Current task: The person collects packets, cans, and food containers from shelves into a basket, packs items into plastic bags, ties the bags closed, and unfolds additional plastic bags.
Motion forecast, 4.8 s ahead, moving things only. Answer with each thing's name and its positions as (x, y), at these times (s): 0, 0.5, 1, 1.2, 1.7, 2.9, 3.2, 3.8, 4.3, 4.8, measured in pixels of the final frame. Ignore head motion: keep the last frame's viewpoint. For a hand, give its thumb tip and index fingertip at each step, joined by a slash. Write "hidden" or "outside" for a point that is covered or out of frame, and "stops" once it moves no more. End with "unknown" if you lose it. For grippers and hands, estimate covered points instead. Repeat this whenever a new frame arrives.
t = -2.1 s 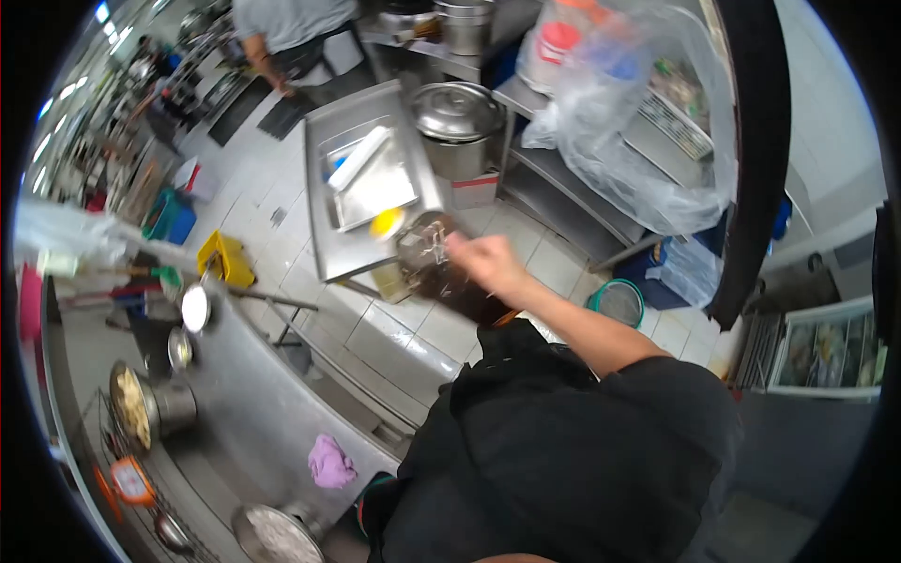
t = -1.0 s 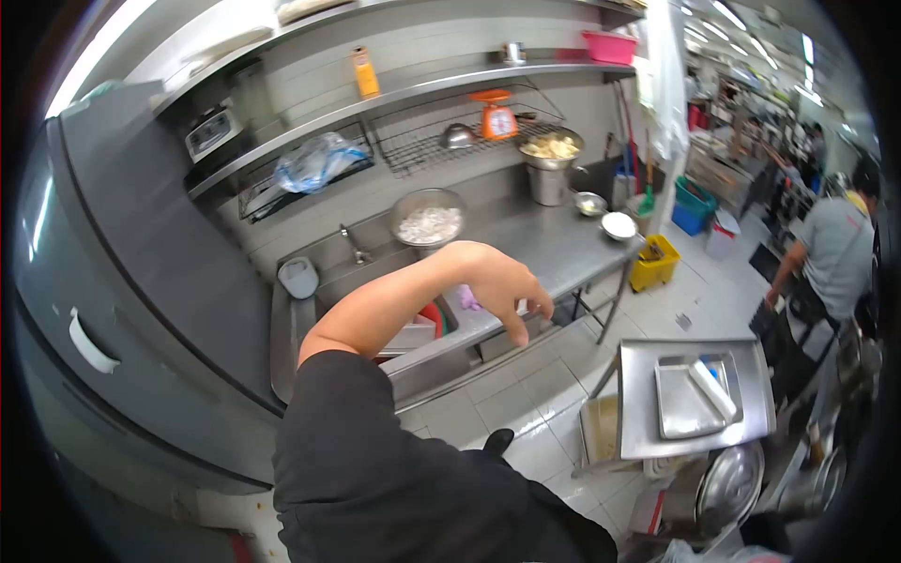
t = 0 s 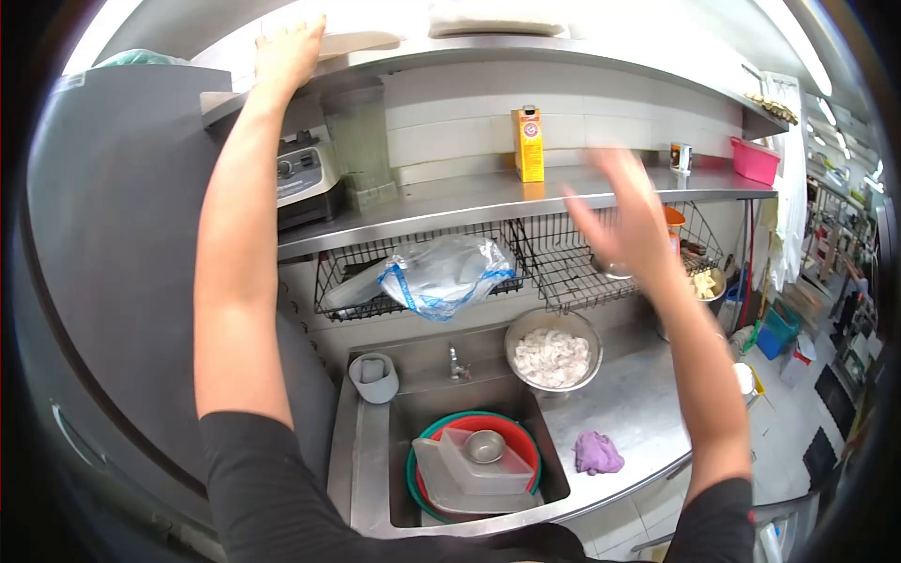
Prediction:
translucent lidded food container: (496, 20) (475, 21) (617, 121) (690, 205) (669, 525) hidden hidden hidden hidden hidden
right hand: (578, 197)/(591, 164) (522, 34)/outside unknown

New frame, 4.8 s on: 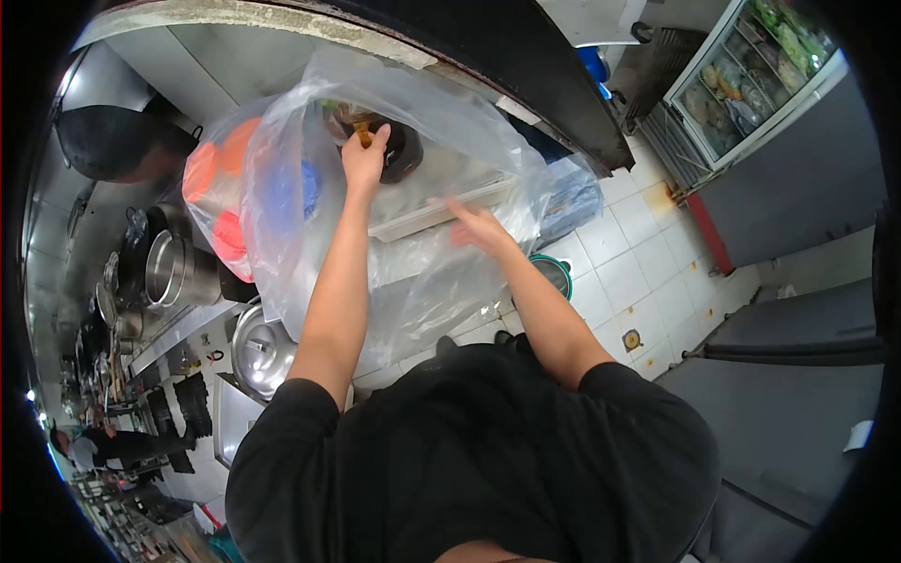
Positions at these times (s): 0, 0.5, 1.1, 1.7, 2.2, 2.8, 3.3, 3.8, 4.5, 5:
translucent lidded food container: (439, 186) (425, 187) (429, 204) stops
large clear plastic bag: (401, 197) (412, 195) (434, 196) (438, 204) (441, 200) (427, 172) (401, 138) (372, 148) (366, 144) (422, 172)
left hand: (385, 128)/(375, 142) (504, 186)/(503, 162) (422, 351)/(459, 311) (434, 283)/(441, 272) (465, 283)/(472, 266) (396, 210)/(420, 204) (416, 199)/(413, 191) (382, 215)/(379, 220) (402, 223)/(379, 212) (349, 339)/(346, 331)
right hand: (452, 202)/(460, 211) (565, 137)/(568, 138) (616, 265)/(608, 260) (465, 166)/(465, 144) (421, 162)/(430, 169) (426, 237)/(412, 220) (395, 259)/(380, 218) (378, 209)/(375, 204) (382, 181)/(372, 180) (419, 31)/(410, 2)

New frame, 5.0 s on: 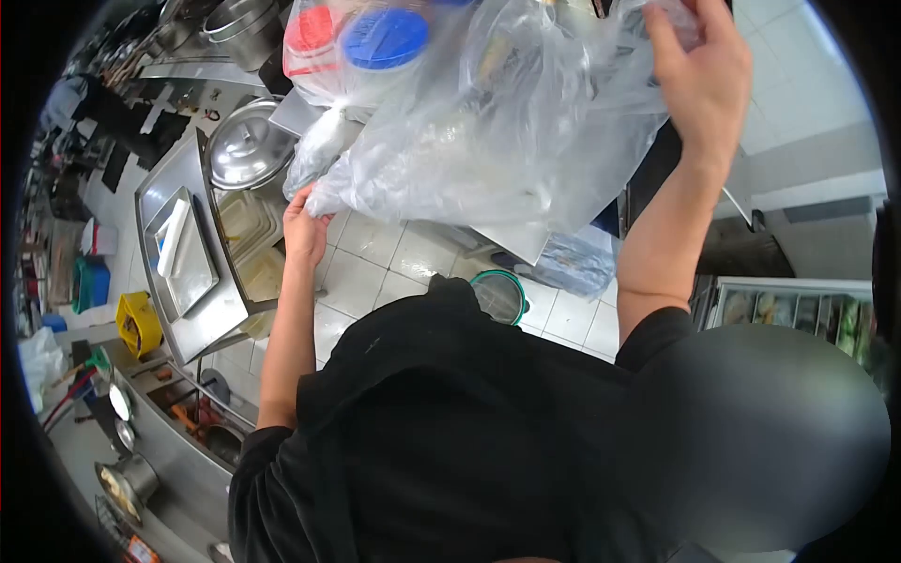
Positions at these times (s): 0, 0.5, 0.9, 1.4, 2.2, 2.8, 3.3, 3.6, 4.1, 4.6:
pink box with blue handle: hidden hidden hidden hidden hidden hidden (205, 307) (367, 347) (499, 298) (591, 188)
large clear plastic bag: (507, 127) (501, 158) (501, 158) (501, 158) (501, 158) (501, 158) (501, 158) (501, 158) (477, 161) (501, 111)
left hand: (316, 192)/(321, 183) (227, 376)/(236, 375) (101, 376)/(106, 368) unknown
right hand: (643, 17)/outside (218, 349)/(221, 316) (198, 333)/(195, 312) (82, 323)/(80, 312) (112, 280)/(115, 276) (69, 330)/(77, 333) (282, 363)/(260, 301) (424, 409)/(414, 351) (458, 336)/(493, 310) (601, 277)/(601, 237)

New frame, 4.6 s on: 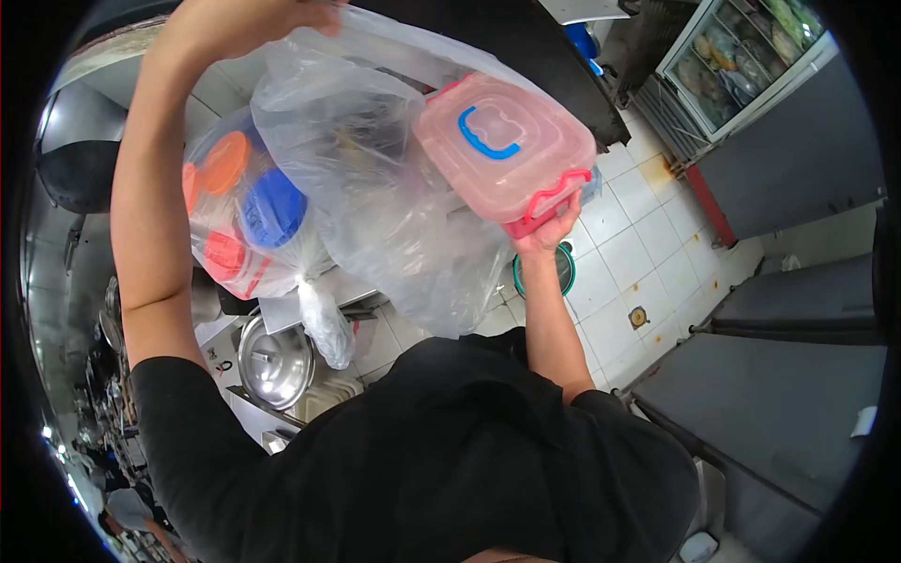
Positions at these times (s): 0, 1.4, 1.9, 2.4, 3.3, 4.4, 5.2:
pink box with blue handle: (504, 148) (430, 151) (417, 137) stops
large clear plastic bag: (394, 176) (508, 196) (479, 208) (417, 184) (392, 162) (384, 154) (381, 157)
left hand: (335, 19)/(335, 0) (625, 49)/(613, 47) (571, 68)/(559, 74) (448, 298)/(428, 276) (439, 207)/(460, 201) (443, 240)/(427, 224) (383, 215)/(346, 177)
right hand: (580, 191)/(550, 164) (478, 188)/(476, 162) (466, 160)/(469, 143) (491, 165)/(522, 118) (426, 259)/(427, 229) (427, 238)/(405, 208) (398, 208)/(374, 194)

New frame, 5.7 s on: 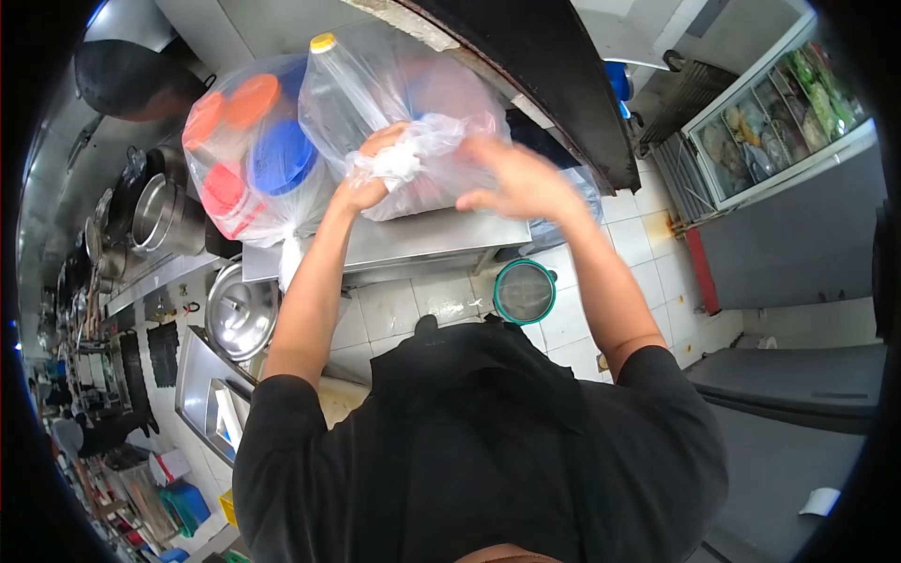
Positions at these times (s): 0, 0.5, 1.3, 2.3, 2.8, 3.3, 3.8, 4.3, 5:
large clear plastic bag: (405, 127) (410, 134) (416, 146) (406, 127) (412, 129) (422, 130) (422, 126) stops
left hand: (413, 163)/(418, 148) (377, 160)/(371, 138) (414, 173)/(411, 143) (456, 187)/(448, 168) (453, 184)/(451, 178) (467, 162)/(468, 149) (468, 166)/(461, 167) (438, 155)/(429, 143) (435, 191)/(437, 156)
right hand: (462, 177)/(470, 148) (453, 268)/(458, 258) (530, 199)/(546, 207) (409, 139)/(421, 139) (388, 162)/(392, 153) (410, 163)/(411, 154) (408, 165)/(363, 161) (428, 197)/(421, 217) (443, 171)/(443, 187)

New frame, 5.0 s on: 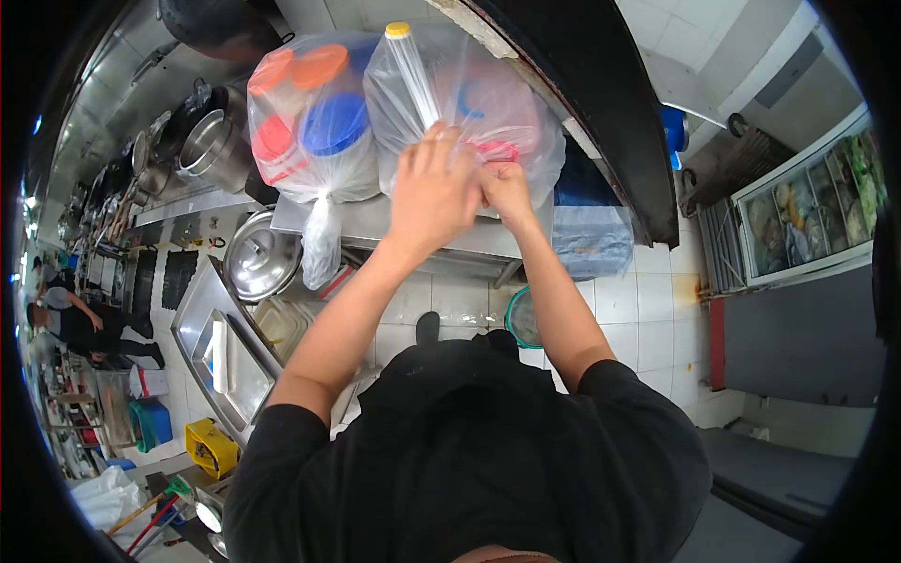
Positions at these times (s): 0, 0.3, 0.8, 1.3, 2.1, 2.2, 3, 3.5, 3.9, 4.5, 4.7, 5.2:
large clear plastic bag: (467, 120) (470, 120) (468, 125) (463, 118) (475, 126) (474, 125) (473, 121) (473, 121) (465, 119) (453, 113) stops
left hand: (457, 182)/(465, 149) (452, 185)/(452, 171) (453, 178)/(445, 175) (459, 171)/(451, 170) (452, 169)/(446, 168) (448, 168)/(443, 166) (441, 181)/(444, 170) (449, 191)/(449, 181) (443, 189)/(448, 180) (446, 188)/(452, 174) (448, 186)/(452, 174) (449, 188)/(456, 165)
right hand: (475, 170)/(472, 185) (477, 175)/(470, 187) (486, 165)/(483, 176) (434, 159)/(437, 150) (434, 170)/(417, 151) (432, 173)/(418, 158) (435, 186)/(421, 176) (444, 189)/(439, 192) (461, 183)/(460, 193) (463, 166)/(463, 170) (463, 168)/(461, 169) (456, 175)/(457, 164)

